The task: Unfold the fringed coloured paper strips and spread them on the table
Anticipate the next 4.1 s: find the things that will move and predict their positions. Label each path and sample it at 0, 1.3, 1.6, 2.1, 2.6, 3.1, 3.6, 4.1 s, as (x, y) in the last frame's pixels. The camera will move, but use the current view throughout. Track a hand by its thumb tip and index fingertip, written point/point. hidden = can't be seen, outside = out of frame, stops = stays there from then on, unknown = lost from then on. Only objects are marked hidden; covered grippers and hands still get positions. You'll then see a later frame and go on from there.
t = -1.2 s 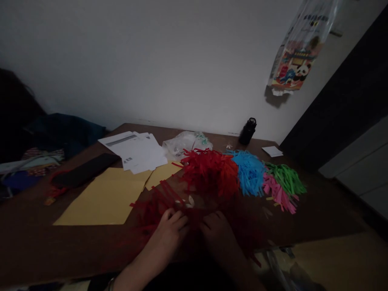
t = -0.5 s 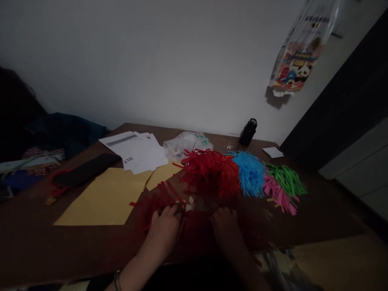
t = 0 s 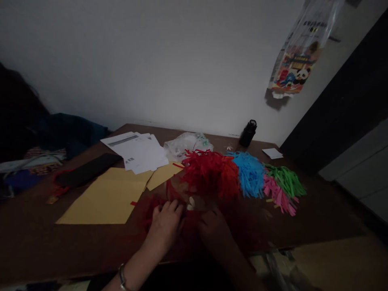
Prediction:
red fringed paper strip: (192, 220) (192, 219) (192, 219) (190, 217) (193, 218) (196, 217) (196, 216) (196, 212)
left hand: (180, 216)/(184, 212) (179, 222)/(185, 221) (184, 228)/(188, 230) (185, 223)/(188, 228) (186, 222)/(187, 230) (181, 222)/(184, 223) (187, 221)/(192, 223) (188, 238)/(201, 236)
right hand: (199, 224)/(199, 230) (201, 222)/(199, 224) (195, 220)/(196, 223) (193, 221)/(196, 225) (199, 224)/(201, 230) (211, 217)/(209, 219) (201, 224)/(200, 226) (210, 199)/(206, 203)

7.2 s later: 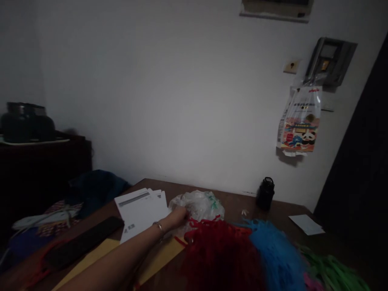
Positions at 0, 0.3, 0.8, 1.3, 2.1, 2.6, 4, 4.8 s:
left hand: (194, 217)/(194, 213) (195, 210)/(194, 210) outside outside outside outside outside outside

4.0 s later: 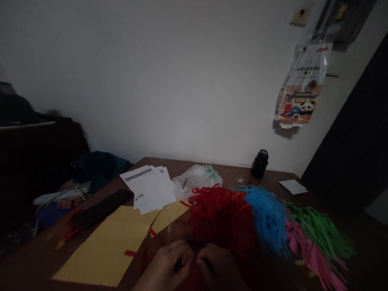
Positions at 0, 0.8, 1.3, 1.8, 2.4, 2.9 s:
red fringed paper strip: (193, 267) (171, 276) (125, 248) (128, 251) stops
left hand: (183, 259)/(188, 268) (138, 284)/outside (112, 240)/(122, 225) (174, 272)/(178, 260) outside outside
right hand: (202, 261)/(199, 266) (194, 285)/(187, 273) outside outside (237, 290)/(246, 267) outside

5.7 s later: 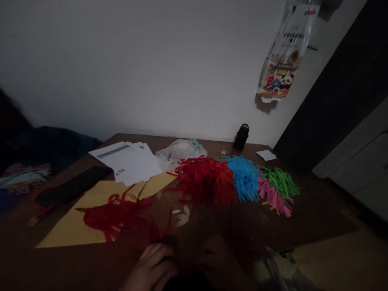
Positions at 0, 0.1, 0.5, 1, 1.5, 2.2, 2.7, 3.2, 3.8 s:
dark maroon fringed paper strip: (187, 265) (186, 253) (188, 241) (191, 235) (190, 239) (193, 235) (189, 261) (190, 257) (192, 243)
left hand: (174, 263)/(176, 267) (171, 254)/(177, 255) (172, 249)/(175, 254) (169, 237)/(174, 236) (173, 244)/(177, 248) (172, 236)/(178, 233) unknown
right hand: (194, 261)/(194, 266) (195, 249)/(195, 253) (200, 241)/(203, 248) (206, 229)/(206, 234) (205, 241)/(205, 245) (209, 233)/(205, 231) (194, 272)/(196, 264) (202, 258)/(200, 263) (207, 241)/(204, 246)

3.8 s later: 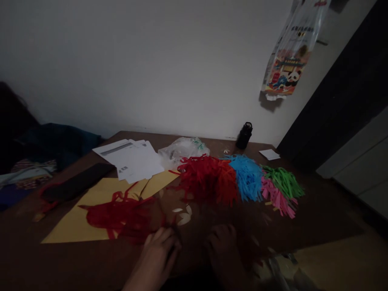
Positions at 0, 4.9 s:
dark maroon fringed paper strip: (194, 242) (183, 235)
left hand: (178, 245)/(178, 252) (179, 238)/(185, 239)
right hand: (209, 241)/(206, 245) (177, 248)/(176, 233)

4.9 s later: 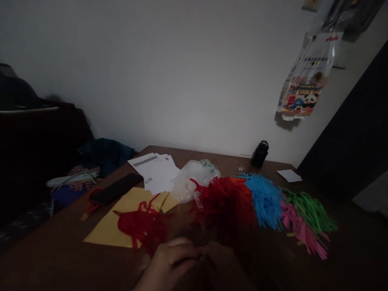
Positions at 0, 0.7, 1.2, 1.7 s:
dark maroon fringed paper strip: (201, 255) (200, 273) (201, 281) (200, 289)
left hand: (198, 257)/(204, 258) (194, 269)/(192, 280) (194, 283)/(200, 287) outside
right hand: (195, 268)/(195, 251) (201, 280)/(200, 281) (206, 286)/outside outside

